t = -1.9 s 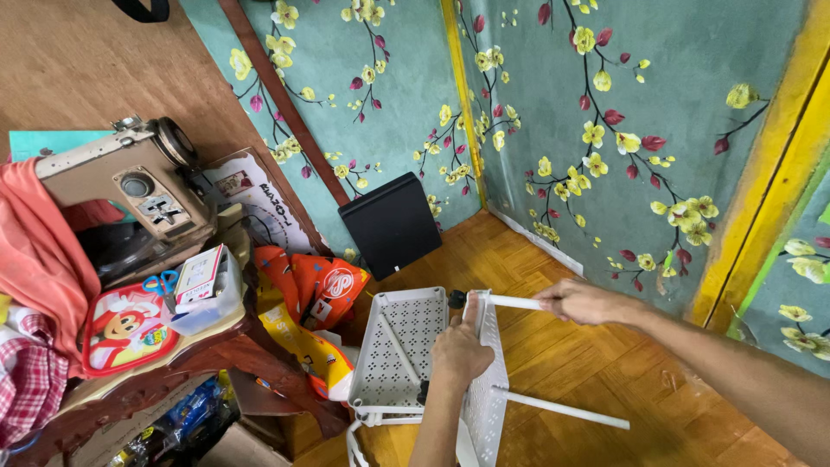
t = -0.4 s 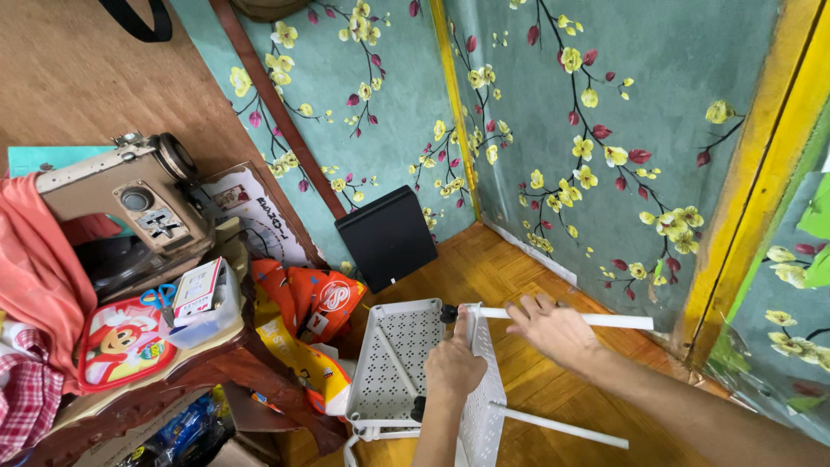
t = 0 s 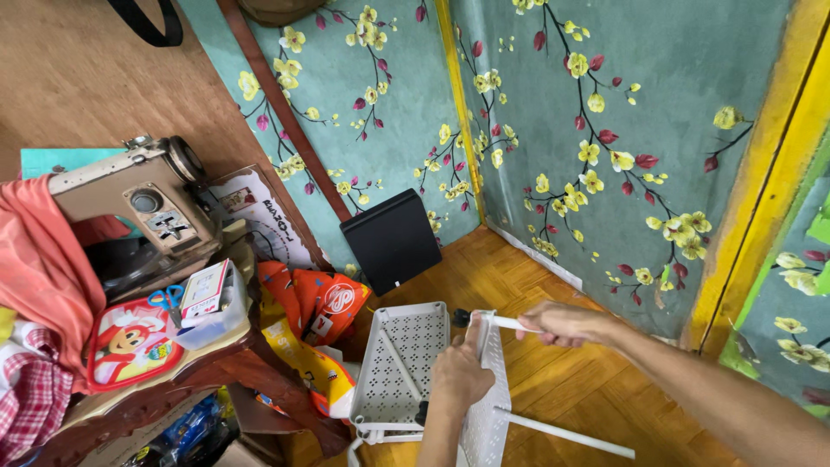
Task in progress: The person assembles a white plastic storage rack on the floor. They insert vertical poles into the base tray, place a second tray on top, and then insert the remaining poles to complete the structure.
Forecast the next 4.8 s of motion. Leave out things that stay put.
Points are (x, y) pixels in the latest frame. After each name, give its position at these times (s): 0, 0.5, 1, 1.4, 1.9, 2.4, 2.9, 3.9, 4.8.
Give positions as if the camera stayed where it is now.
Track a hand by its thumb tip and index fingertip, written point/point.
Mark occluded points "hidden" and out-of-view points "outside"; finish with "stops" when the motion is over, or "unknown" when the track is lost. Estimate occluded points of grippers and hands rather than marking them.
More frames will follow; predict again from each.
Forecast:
white perforated base tray with black wheels: (485, 396) (487, 394) (488, 391) (491, 390) (493, 390) (496, 392) (498, 391) (495, 385) (498, 384)
white plastic pole: (571, 332) (576, 328) (573, 323) (578, 324) (578, 328) (583, 329) (581, 330) (581, 322) (588, 328)
left hand: (482, 371)/(472, 309) (478, 369)/(470, 309) (477, 366)/(464, 309) (482, 374)/(471, 311) (483, 371)/(472, 311) (484, 373)/(458, 319) (480, 372)/(463, 312) (487, 357)/(485, 309) (484, 360)/(489, 309)
right hand: (522, 319)/(523, 339) (543, 334)/(550, 327) (520, 335)/(527, 311) (523, 324)/(534, 332) (530, 327)/(536, 323) (524, 333)/(534, 321) (520, 327)/(530, 325) (529, 322)/(538, 310) (532, 318)/(533, 298)

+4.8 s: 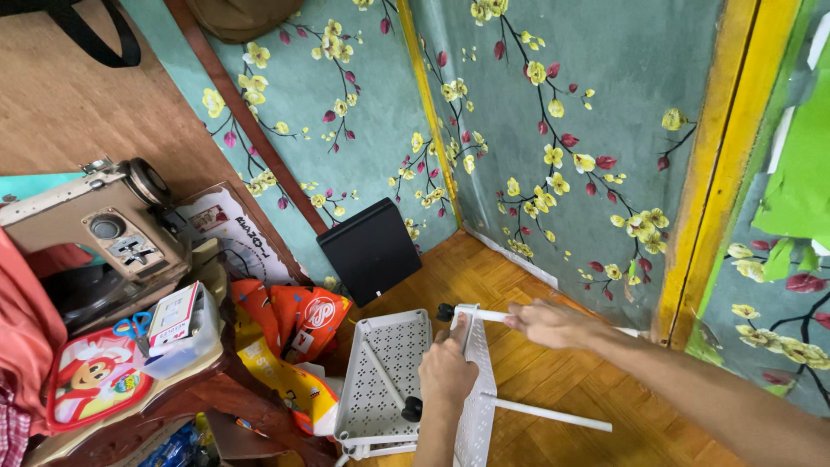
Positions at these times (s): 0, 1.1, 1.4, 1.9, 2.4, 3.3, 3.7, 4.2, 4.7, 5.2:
white plastic pole: (558, 324) (556, 324) (558, 327) (560, 330) (558, 326) (560, 328) (558, 334) (563, 333) (561, 344) (557, 330)
left hand: (460, 364)/(462, 313) (460, 363)/(461, 314) (460, 364)/(463, 315) (462, 363)/(464, 316) (459, 364)/(463, 315) (460, 359)/(465, 315) (452, 369)/(450, 330) (451, 381)/(456, 344) (485, 342)/(451, 322) (476, 340)/(453, 335)
right hand: (504, 318)/(505, 299) (504, 332)/(521, 315) (506, 322)/(520, 314) (510, 338)/(523, 317) (509, 330)/(523, 316) (520, 326)/(523, 322) (508, 322)/(516, 322) (504, 315)/(510, 327) (506, 333)/(521, 329) (506, 331)/(520, 317)

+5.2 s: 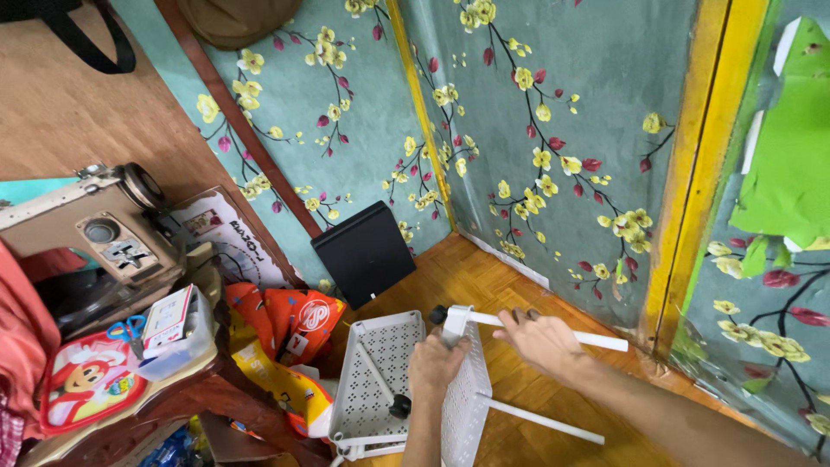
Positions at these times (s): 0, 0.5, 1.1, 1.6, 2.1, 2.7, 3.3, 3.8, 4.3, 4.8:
white perforated base tray with black wheels: (464, 387) (466, 388) (463, 386) (461, 372) stops
white plastic pole: (376, 374) (376, 374) (376, 374) (376, 374) (376, 374) (376, 374) (361, 367) (327, 305) (453, 352) (508, 374)
left hand: (467, 342)/(445, 337) (472, 343)/(446, 344) (470, 341)/(445, 347) (435, 398)/(421, 352) (426, 402)/(397, 361) (409, 417)/(399, 402) (375, 403)/(378, 403) (315, 356)/(318, 349) (399, 360)/(393, 339) (427, 404)/(412, 359)
right hand: (496, 332)/(510, 318) (501, 322)/(515, 339) (507, 320)/(519, 341) (506, 311)/(512, 300) (496, 331)/(490, 299) (477, 414)/(472, 393) (492, 407)/(485, 378) (451, 364)/(443, 341) (421, 344)/(414, 326) (469, 371)/(476, 362)

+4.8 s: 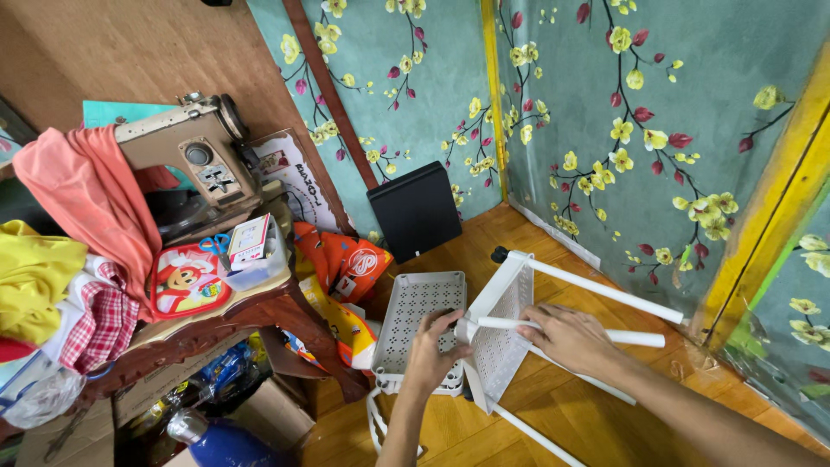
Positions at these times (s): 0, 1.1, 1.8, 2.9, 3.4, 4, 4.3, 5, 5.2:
white perforated base tray with black wheels: (497, 332) (503, 314) (504, 313) (500, 310) stops
white plastic pole: (571, 332) (584, 321) (576, 324) (585, 318) (576, 313) stops
left hand: (472, 353)/(463, 310) (496, 326)/(473, 295) (497, 328)/(486, 298) (505, 326)/(491, 296) (497, 324)/(483, 296) stops
right hand: (519, 329)/(526, 323) (537, 325)/(535, 305) (526, 320)/(521, 323) (527, 318)/(530, 309) (532, 321)/(538, 302) (524, 321)/(531, 301) (532, 318)/(544, 316) (532, 316)/(543, 309) (527, 310)/(536, 317)

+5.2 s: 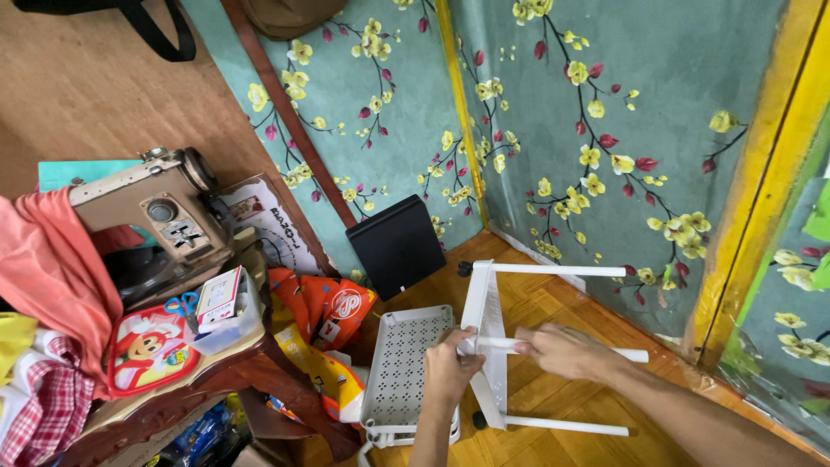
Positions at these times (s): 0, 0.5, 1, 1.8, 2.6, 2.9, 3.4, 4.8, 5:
white perforated base tray with black wheels: (485, 341) (485, 343) (486, 339) (488, 341) (485, 351) (487, 350) (490, 350) (505, 345) (502, 346)
right hand: (516, 344)/(526, 350) (527, 351)/(539, 342) (530, 347)/(540, 334) (531, 347)/(537, 336) (506, 349)/(521, 359) (512, 354)/(516, 344) (510, 357)/(514, 354) (517, 351)/(524, 356) (520, 361)/(526, 344)

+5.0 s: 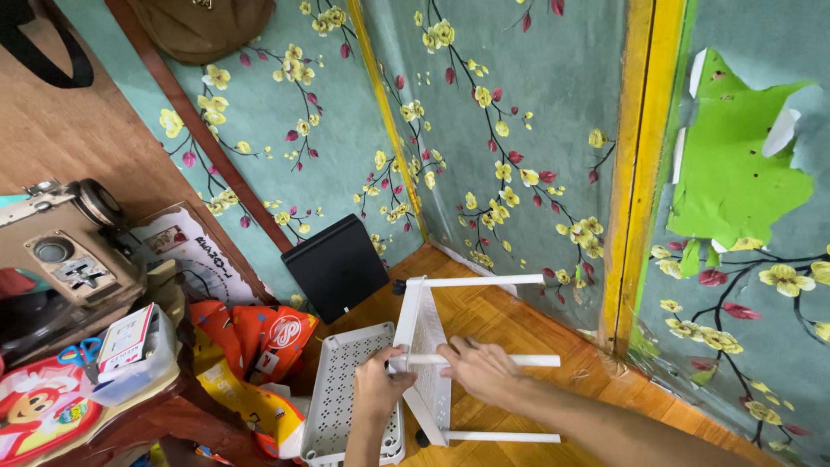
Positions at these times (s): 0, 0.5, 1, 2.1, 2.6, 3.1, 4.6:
white perforated base tray with black wheels: (424, 358) (435, 358) (435, 357) (440, 350) (439, 333) (440, 345) (437, 352)
left hand: (413, 376)/(399, 349) (417, 383)/(408, 354) (419, 378)/(411, 348) (418, 370)/(422, 320) (416, 353)/(418, 319) (420, 369)/(422, 327) (424, 363)/(421, 334)
right hand: (438, 371)/(444, 354) (442, 374)/(452, 379) (449, 366)/(455, 370) (456, 369)/(467, 354) (462, 347)/(472, 348) (463, 366)/(470, 351) (453, 363)/(462, 362)

